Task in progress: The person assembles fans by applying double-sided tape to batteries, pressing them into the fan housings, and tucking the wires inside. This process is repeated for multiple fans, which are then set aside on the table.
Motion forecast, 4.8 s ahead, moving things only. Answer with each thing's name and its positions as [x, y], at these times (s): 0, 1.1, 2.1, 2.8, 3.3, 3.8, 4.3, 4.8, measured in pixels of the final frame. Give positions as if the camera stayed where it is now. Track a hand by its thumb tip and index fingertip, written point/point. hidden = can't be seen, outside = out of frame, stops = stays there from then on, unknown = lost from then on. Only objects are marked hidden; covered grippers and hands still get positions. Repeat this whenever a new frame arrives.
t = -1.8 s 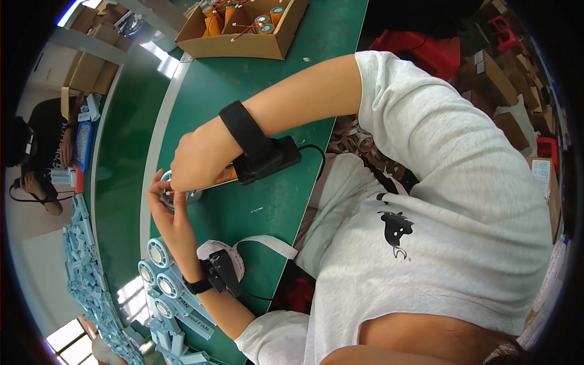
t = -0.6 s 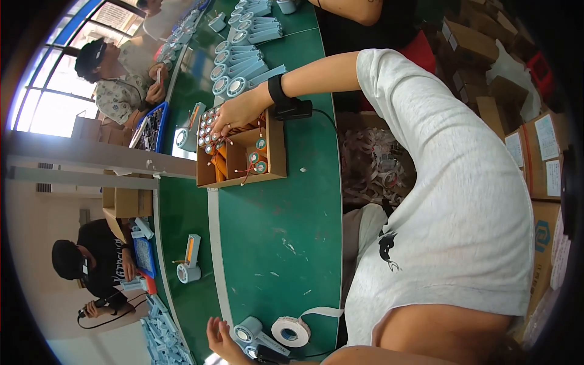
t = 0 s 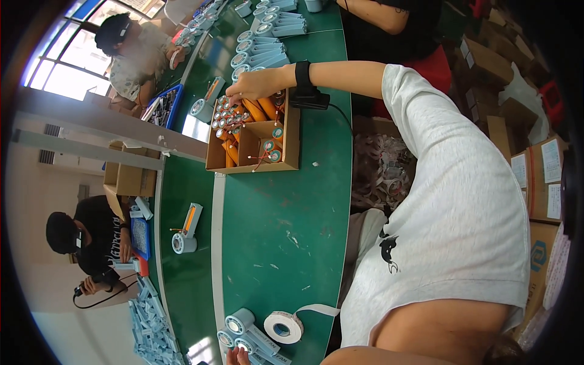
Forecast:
white double-sided tape roll: [283, 327] [283, 327] [283, 325] [247, 300] [241, 313] [232, 323] [245, 313] [258, 301]
bunch of orange batteries: [230, 108] [250, 216] stops
orange battery with wires: hidden hidden [317, 203] [299, 272] [265, 284] [301, 274] [238, 293] [246, 259]
left hand: [231, 349]/[225, 345] [276, 325]/[261, 317] [299, 330]/[278, 326] [269, 294]/[249, 292] [263, 300]/[243, 305] [250, 305]/[235, 310] [263, 296]/[250, 301] [278, 285]/[260, 292]
right hand: [232, 103]/[237, 99] [212, 193]/[222, 197] [331, 189]/[311, 193] [292, 279]/[276, 273] [262, 309]/[265, 298] [305, 287]/[301, 277] [243, 304]/[240, 297] [231, 249]/[225, 246]

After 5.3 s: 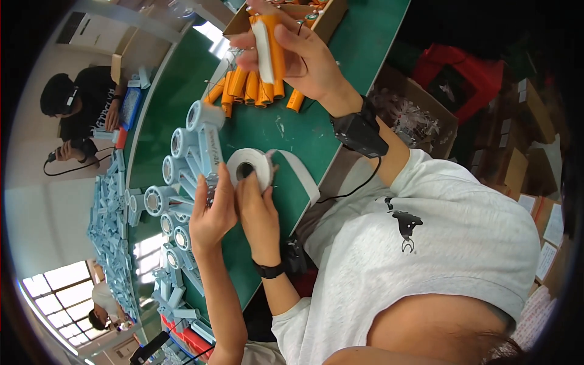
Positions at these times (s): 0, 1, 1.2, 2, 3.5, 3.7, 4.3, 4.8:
white double-sided tape roll: [248, 171] [174, 208] [154, 228] [171, 167] [233, 146] stops
orange battery with wires: [268, 50] [224, 156] [218, 178] [276, 97] [351, 73] [339, 72] [281, 78] [279, 97]
light blue fan housing: [206, 120] [210, 157] [202, 176] [216, 149] [208, 191] stops
pair of light blue fan housings: [136, 204] [136, 204] [136, 204] [136, 204] [136, 204] [151, 100] [202, 324] hidden
left hand: [230, 185]/[230, 168] [203, 217]/[178, 217] [181, 235]/[158, 233] [203, 183]/[175, 181] [149, 151]/[138, 139] [157, 146]/[145, 139] [215, 317]/[214, 338] [154, 260]/[130, 255]
right hand: [286, 27]/[248, 24] [210, 157]/[210, 153] [204, 178]/[204, 168] [264, 104]/[255, 101] [354, 86]/[340, 73] [348, 90]/[331, 74] [285, 75]/[270, 62] [286, 95]/[274, 82]

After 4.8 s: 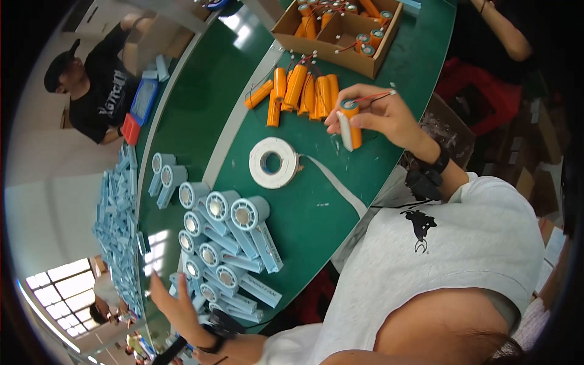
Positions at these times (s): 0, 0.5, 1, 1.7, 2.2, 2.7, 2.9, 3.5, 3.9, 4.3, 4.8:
white double-sided tape roll: [273, 162] [273, 162] [273, 162] [273, 162] [273, 162] [273, 162] [273, 162] [273, 162] [287, 170] [288, 198] [266, 204]
orange battery with wires: [350, 125] [345, 99] [382, 127] [426, 239] [373, 221] [358, 215] [393, 198] [215, 86] [283, 79] stops
orange battery with wires: [357, 107] [357, 107] [357, 107] [357, 107] [357, 107] [357, 107] [357, 107] [352, 115] [363, 120] [349, 179] [321, 165]
light blue fan housing: [172, 178] [181, 154] [255, 137] [319, 226] [335, 227] [332, 225] [351, 210] [198, 111] [293, 103] stops
light blue fan housing: [162, 165] [164, 147] [222, 126] [226, 129] stops
left hand: [181, 276]/[153, 272] [181, 180]/[166, 163] [242, 150]/[230, 121] [290, 215]/[271, 204] [298, 208]/[293, 204] [300, 217]/[282, 202] [286, 217]/[270, 195] [200, 127]/[183, 113] [297, 191]/[278, 174] [303, 204]/[272, 196] [290, 198]/[260, 195]
right hand: [352, 120]/[337, 103] [337, 125]/[326, 110] [335, 142]/[322, 127] [338, 213]/[319, 201] [330, 195]/[324, 195] [312, 201]/[296, 199] [310, 188]/[292, 184] [361, 126]/[358, 110] [364, 123]/[359, 101] [336, 205]/[337, 196] [310, 170]/[304, 159]

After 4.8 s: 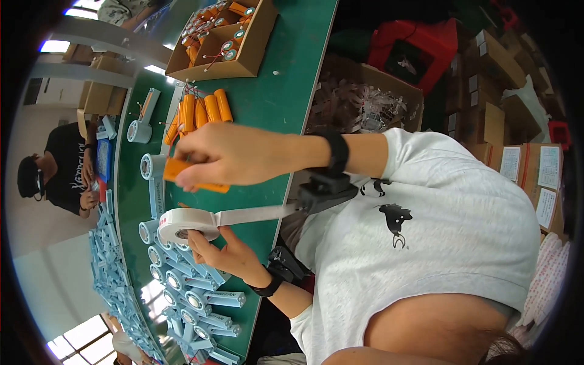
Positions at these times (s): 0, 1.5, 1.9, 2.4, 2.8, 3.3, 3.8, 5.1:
white double-sided tape roll: [188, 227] [241, 163] stops
orange battery with wires: [195, 176] [202, 144] [196, 156] [195, 113] [133, 144] [151, 164] [172, 180] [191, 186]
light blue fan housing: [153, 169] [165, 187] [150, 189] [150, 189] [153, 190] [154, 195] [151, 193] [157, 203]
left hand: [220, 217]/[191, 220] [169, 190]/[145, 188] [199, 189]/[191, 180] [219, 251]/[213, 260] [172, 206]/[158, 185] [182, 213]/[181, 194] [183, 204]/[177, 191] [176, 200]/[172, 192]
right hand: [188, 184]/[196, 175] [201, 143]/[183, 140] [199, 159]/[181, 154] [208, 128]/[188, 118] [147, 150]/[127, 152] [153, 173]/[139, 171] [183, 191]/[169, 186] [183, 195]/[178, 200]

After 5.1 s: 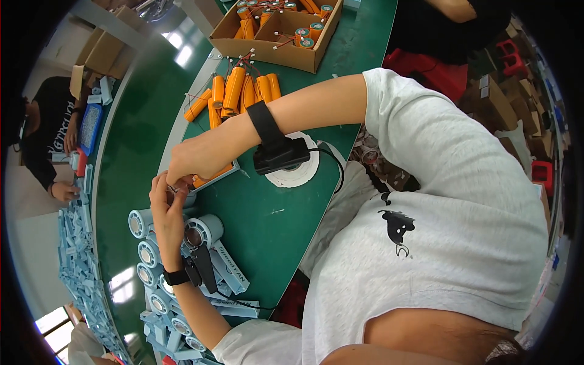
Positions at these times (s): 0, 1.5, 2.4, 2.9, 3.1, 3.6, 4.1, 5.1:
white double-sided tape roll: [292, 164] [292, 164] [211, 191] [201, 204] [200, 200] [183, 215] [210, 207] [288, 187]
orange battery with wires: [213, 174] [179, 74] [179, 74] [179, 74] [179, 74] [179, 74] hidden hidden
orange battery with wires: hidden hidden [300, 90] [284, 91] [306, 145] [330, 139] [231, 155] [338, 202]
light blue fan housing: [204, 233] [204, 233] [204, 233] hidden hidden hidden hidden [217, 245]
light blue fan housing: [182, 191] [161, 105] stops
left hand: [184, 188]/[179, 177] [276, 181]/[263, 151] [235, 191]/[210, 189] [226, 201]/[199, 198] [226, 200]/[200, 195] [208, 213]/[182, 214] [229, 203]/[204, 202] [205, 259]/[201, 229]
right hand: [197, 183]/[189, 188] [248, 92]/[243, 62] [255, 138]/[265, 133] [251, 134]/[260, 115] [253, 195]/[262, 187] [292, 163]/[297, 160] [190, 168]/[189, 167] [283, 219]/[251, 212]

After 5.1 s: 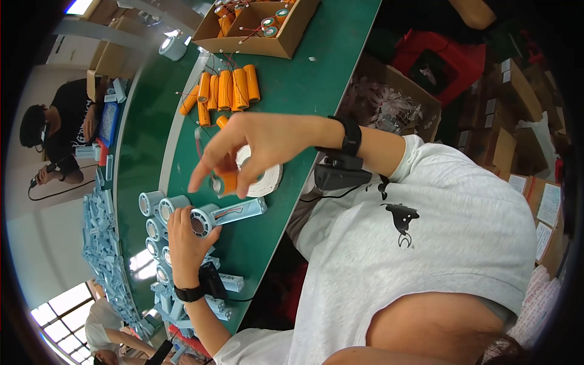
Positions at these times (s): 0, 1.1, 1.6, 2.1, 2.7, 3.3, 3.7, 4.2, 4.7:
white double-sided tape roll: [259, 172] [259, 172] [259, 172] [259, 172] [253, 169] [186, 172] [200, 164] [256, 155] [264, 139]
orange battery with wires: [225, 180] hidden [225, 222] [146, 128] [181, 65] stops
orange battery with wires: [223, 122] [223, 122] [223, 122] [223, 122] [204, 109] [311, 146] [208, 135] [238, 20] [212, 107]
light blue fan housing: [207, 219] [200, 224] [199, 232] [131, 147] [166, 89] stops
left hand: [202, 233]/[198, 205] [217, 209]/[207, 208] [207, 225]/[192, 199] [135, 161]/[125, 143] [283, 181]/[258, 170] [212, 181]/[185, 171] [222, 181]/[202, 165] [263, 165]/[241, 156] [166, 226]/[160, 196]
right hand: [245, 197]/[215, 189] [244, 211]/[236, 208] [238, 205]/[221, 200] [204, 117]/[195, 111] [218, 119]/[218, 110] [310, 166]/[308, 157] [193, 152]/[197, 148] [223, 20]/[220, 15] [215, 116]/[189, 98]

